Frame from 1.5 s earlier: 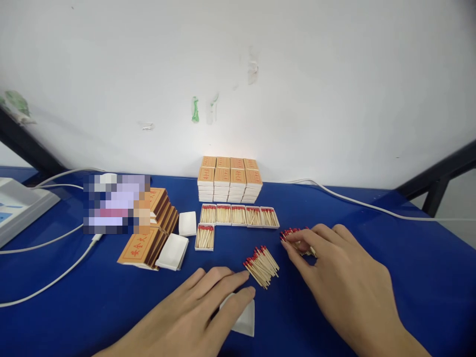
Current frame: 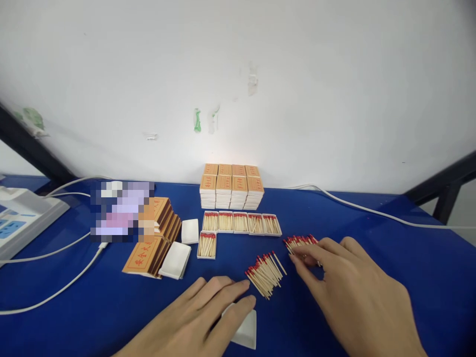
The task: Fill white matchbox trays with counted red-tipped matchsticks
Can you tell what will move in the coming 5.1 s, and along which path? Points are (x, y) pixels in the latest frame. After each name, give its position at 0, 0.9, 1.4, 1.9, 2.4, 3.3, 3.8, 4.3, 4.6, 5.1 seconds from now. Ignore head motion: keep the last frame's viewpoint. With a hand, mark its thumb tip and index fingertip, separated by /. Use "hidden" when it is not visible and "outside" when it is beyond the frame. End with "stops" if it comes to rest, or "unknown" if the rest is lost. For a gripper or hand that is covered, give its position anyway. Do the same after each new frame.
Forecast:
red-tipped matchstick: (290, 250) (281, 258) (282, 257) hidden hidden hidden hidden hidden hidden hidden
red-tipped matchstick: hidden hidden hidden (318, 284) (307, 280) (286, 252) (286, 253) hidden hidden hidden
red-tipped matchstick: hidden hidden hidden hidden hidden hidden hidden (294, 248) (287, 251) (277, 260)
left hand: (239, 348)/(254, 303) (232, 352)/(252, 304) outside/(252, 304) outside/(253, 305) (227, 354)/(254, 305) outside/(253, 305) outside/(253, 307) outside/(253, 303) outside/(254, 305) outside/(253, 308)
right hand: (304, 251)/(298, 257) (290, 259)/(291, 268) (292, 254)/(295, 264) (295, 246)/(308, 260) (312, 255)/(323, 265) (290, 264)/(293, 273) (287, 254)/(292, 265) (300, 247)/(303, 255) (298, 254)/(300, 263) (282, 257)/(292, 270)

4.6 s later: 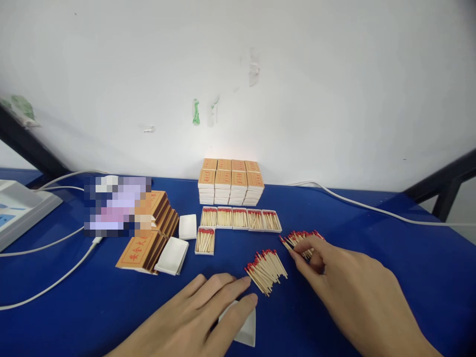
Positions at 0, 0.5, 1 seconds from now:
red-tipped matchstick: (287, 247) (277, 256) (282, 256)
right hand: (298, 250)/(300, 259) (282, 252)/(292, 266) (287, 256)/(290, 264)

